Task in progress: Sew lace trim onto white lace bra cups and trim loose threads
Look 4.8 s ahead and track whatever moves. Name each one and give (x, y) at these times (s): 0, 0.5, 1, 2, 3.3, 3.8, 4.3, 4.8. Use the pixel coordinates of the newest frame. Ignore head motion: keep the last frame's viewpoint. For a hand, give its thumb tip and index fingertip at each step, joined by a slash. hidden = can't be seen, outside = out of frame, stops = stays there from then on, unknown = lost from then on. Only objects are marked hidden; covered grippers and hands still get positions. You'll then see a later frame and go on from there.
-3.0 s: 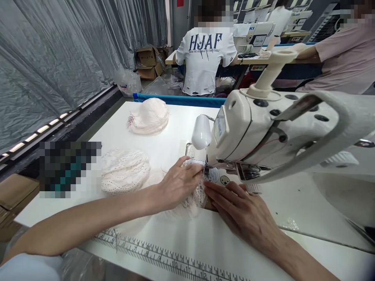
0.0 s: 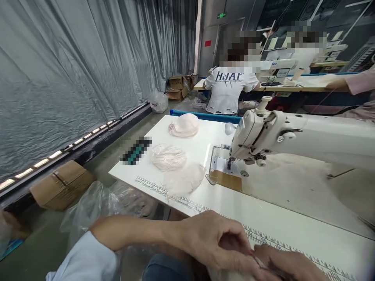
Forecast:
white lace bra cup: (231, 275) hidden hidden outside outside outside outside outside
white lace bra cup: (185, 180) (188, 184) (218, 213) outside outside outside outside outside
left hand: (263, 279)/(254, 266) (210, 174)/(206, 175) (220, 209)/(213, 210) outside outside outside outside outside

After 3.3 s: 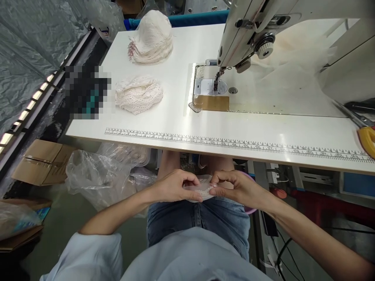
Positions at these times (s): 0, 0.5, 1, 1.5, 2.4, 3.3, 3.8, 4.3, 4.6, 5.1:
white lace bra cup: (203, 191) (201, 193) (203, 193) (205, 195) (205, 198) (204, 199) (205, 200) (204, 201) (201, 200) (201, 198)
white lace bra cup: (202, 187) (200, 189) (201, 189) (203, 192) (204, 195) (204, 196) (204, 197) (203, 198) (201, 196) (201, 195)
left hand: (206, 202)/(201, 193) (199, 199)/(198, 193) (200, 201)/(197, 197) (202, 203)/(203, 197) (204, 199)/(199, 200) (202, 200)/(198, 200) (207, 201)/(203, 199) (206, 202)/(201, 201) (204, 200)/(199, 200) (202, 199)/(197, 199)
right hand: (209, 191)/(216, 193) (209, 187)/(209, 193) (212, 189)/(212, 194) (208, 190)/(210, 195) (208, 196)/(208, 199) (207, 196)/(205, 200) (207, 195)/(206, 200) (205, 196)/(205, 199) (207, 205)/(205, 201) (206, 199)/(207, 200)

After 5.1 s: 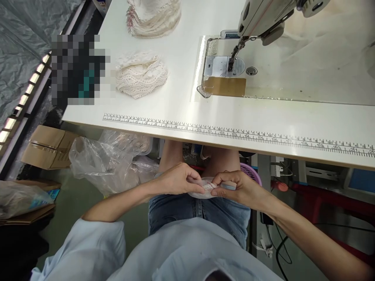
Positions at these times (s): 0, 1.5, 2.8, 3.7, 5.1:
left hand: (206, 192)/(200, 191) (197, 198)/(198, 197) (194, 198)/(200, 191) (213, 202)/(205, 196) (212, 198)/(209, 195)

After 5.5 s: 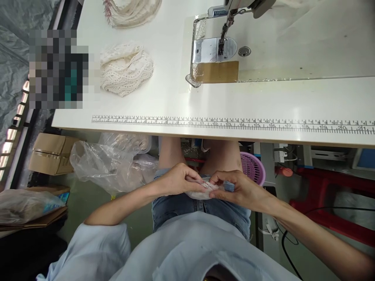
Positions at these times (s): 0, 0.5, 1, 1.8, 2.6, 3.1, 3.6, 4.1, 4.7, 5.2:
white lace bra cup: (202, 191) (203, 191) (203, 190) (205, 192) (199, 194) (200, 176) (201, 172) stops
white lace bra cup: (203, 188) (204, 188) (204, 187) (204, 189) (200, 191) (198, 175) (198, 172) (197, 171) (200, 176) (199, 174)
left hand: (208, 191)/(207, 189) (209, 191)/(207, 191) (207, 190)/(205, 191) (207, 198)/(204, 195) (209, 192)/(205, 192) (202, 184)/(205, 185) (199, 190)/(202, 192) (201, 191)/(202, 191) (201, 186)/(202, 188) (202, 190)/(202, 189)
right hand: (209, 194)/(210, 191) (209, 191)/(210, 192) (210, 195)/(210, 192) (207, 191)/(210, 195) (207, 194)/(209, 194) (212, 185)/(211, 189) (215, 184)/(214, 191) stops

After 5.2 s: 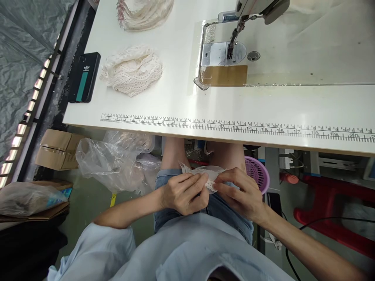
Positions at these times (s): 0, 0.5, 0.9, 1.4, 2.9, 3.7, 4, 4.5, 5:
white lace bra cup: (206, 175) (207, 172) (208, 175) (209, 184) (185, 181) outside (156, 3) outside outside
white lace bra cup: (204, 176) (205, 173) (206, 177) (208, 183) (181, 178) outside outside outside outside
left hand: (206, 192)/(206, 191) (204, 190)/(203, 195) (203, 189)/(204, 194) (210, 176)/(213, 177) (177, 177)/(184, 168) outside outside (137, 49)/(135, 50) (118, 44)/(124, 29)
right hand: (220, 186)/(214, 188) (221, 184)/(219, 193) (221, 185)/(218, 193) (217, 177)/(212, 179) (184, 166)/(199, 174) unknown

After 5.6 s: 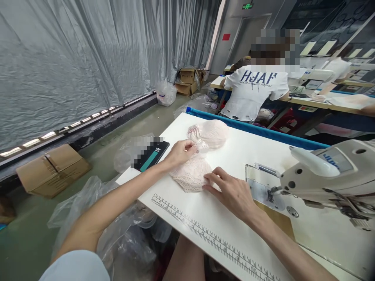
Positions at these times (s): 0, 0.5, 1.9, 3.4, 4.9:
white lace piece: (198, 150) (190, 148) (200, 179) (232, 228) (232, 228)
white lace piece: hidden (193, 173) hidden (338, 276) (312, 273)
left hand: (199, 148)/(198, 153) (194, 146)/(191, 151) (231, 185)/(226, 184) unknown

